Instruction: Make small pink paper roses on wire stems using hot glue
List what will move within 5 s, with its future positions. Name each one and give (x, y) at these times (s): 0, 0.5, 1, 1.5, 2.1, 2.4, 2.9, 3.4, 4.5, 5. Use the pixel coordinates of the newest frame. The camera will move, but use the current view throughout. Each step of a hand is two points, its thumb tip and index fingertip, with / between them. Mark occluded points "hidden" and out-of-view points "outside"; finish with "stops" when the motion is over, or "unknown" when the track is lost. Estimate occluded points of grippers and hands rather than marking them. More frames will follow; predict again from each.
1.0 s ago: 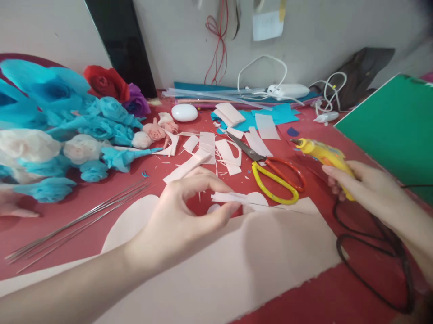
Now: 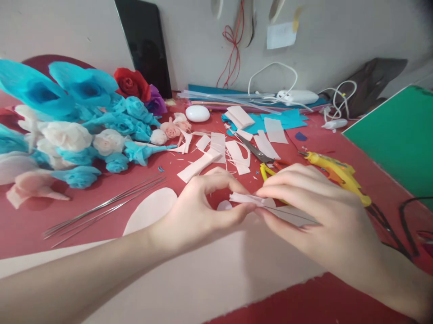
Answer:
pink paper bud on wire stem: (248, 199) (243, 196) (244, 197) (245, 197) (249, 194) (249, 195) (251, 192) (254, 194) (261, 193) (310, 244)
left hand: (253, 203)/(252, 204) (252, 200)/(248, 203) (253, 198)/(250, 199) (257, 203)/(253, 191) (251, 200)/(250, 198) (253, 199)/(252, 202) (253, 201)/(255, 207) (264, 207)/(259, 213) (265, 207)/(261, 216) (297, 240)/(319, 216)
right hand: (263, 200)/(264, 204) (262, 198)/(260, 201) (262, 197)/(263, 199) (265, 195)/(261, 198) (263, 194)/(266, 201) (257, 205)/(256, 195) (258, 205)/(264, 224) (264, 206)/(270, 218) (262, 213)/(270, 221) (288, 222)/(277, 226)

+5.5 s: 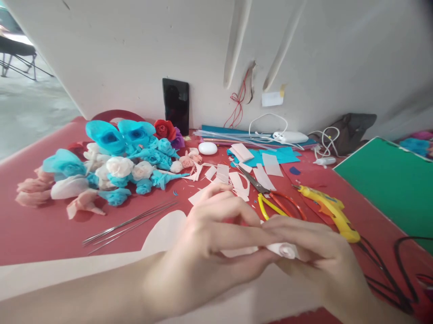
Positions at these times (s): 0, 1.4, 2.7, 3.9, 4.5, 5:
pink paper bud on wire stem: (283, 250) (279, 214) (275, 189) (267, 194) (264, 192) (266, 189)
left hand: (269, 242)/(284, 253) (264, 226)/(269, 203) (231, 204)/(214, 213) (245, 218)/(260, 224) (239, 209)/(240, 214) (225, 196)/(224, 204)
right hand: (260, 251)/(257, 253) (269, 233)/(267, 254) (271, 204)/(269, 219) (273, 201)/(282, 229) (269, 202)/(275, 228) (272, 199)/(276, 224)

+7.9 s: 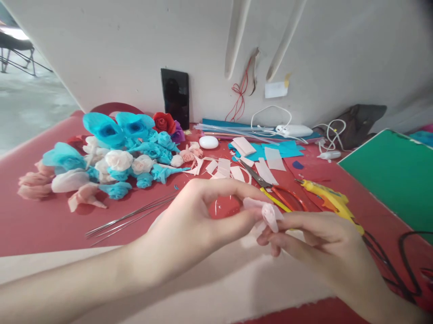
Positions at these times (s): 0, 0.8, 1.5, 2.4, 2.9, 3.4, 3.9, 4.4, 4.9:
pink paper bud on wire stem: (270, 218) (273, 217) (270, 218) (268, 218) (267, 218) (266, 217) (265, 217) (277, 220) (273, 243)
pink paper petal: (258, 209) (266, 213) (264, 213) (263, 213) (262, 214) (261, 213) (260, 213) (271, 220) (272, 244)
left hand: (260, 210)/(273, 215) (262, 220)/(272, 222) (268, 227)/(274, 233) (271, 221)/(277, 236) (274, 222)/(291, 242) (268, 223)/(276, 237) (270, 221)/(274, 244) (248, 205)/(266, 194) (257, 253)/(297, 237)
right hand: (264, 231)/(261, 242) (267, 232)/(264, 242) (265, 237)/(266, 249) (268, 234)/(267, 248) (267, 232)/(264, 245) (265, 233)/(269, 249) (265, 234)/(272, 255) (278, 241)/(284, 260) (278, 267)/(280, 276)

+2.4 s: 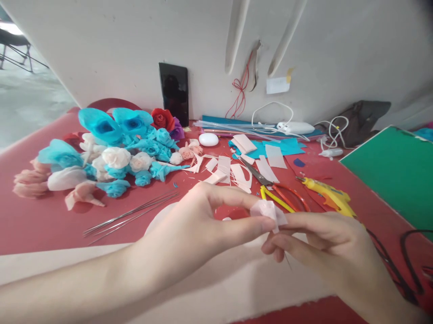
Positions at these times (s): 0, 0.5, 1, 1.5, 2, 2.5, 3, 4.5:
pink paper bud on wire stem: (270, 217) (268, 217) (267, 216) (266, 216) (279, 220) (274, 244) (275, 267) (283, 269)
pink paper petal: (265, 212) (263, 213) (262, 212) (261, 213) (271, 220) (270, 245) (274, 261) (281, 273)
left hand: (273, 221)/(279, 237) (276, 222)/(294, 243) (270, 223)/(278, 237) (272, 221)/(276, 244) (249, 204)/(268, 192) (258, 254)/(301, 238) (273, 266)/(285, 279) (277, 254)/(286, 284)
right hand: (269, 234)/(268, 248) (268, 232)/(266, 245) (266, 233)/(271, 249) (267, 234)/(273, 255) (280, 241)/(286, 262) (280, 268)/(282, 278) (272, 291)/(274, 302) (284, 271)/(275, 273)

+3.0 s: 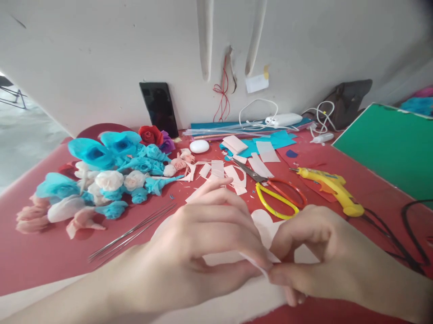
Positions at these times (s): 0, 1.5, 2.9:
pink paper petal: (262, 258) (269, 269) (268, 254)
left hand: (260, 263)/(268, 275) (256, 252)/(270, 279) (277, 302)/(297, 286)
right hand: (263, 288)/(266, 299) (276, 266)/(268, 270) (274, 264)/(262, 260)

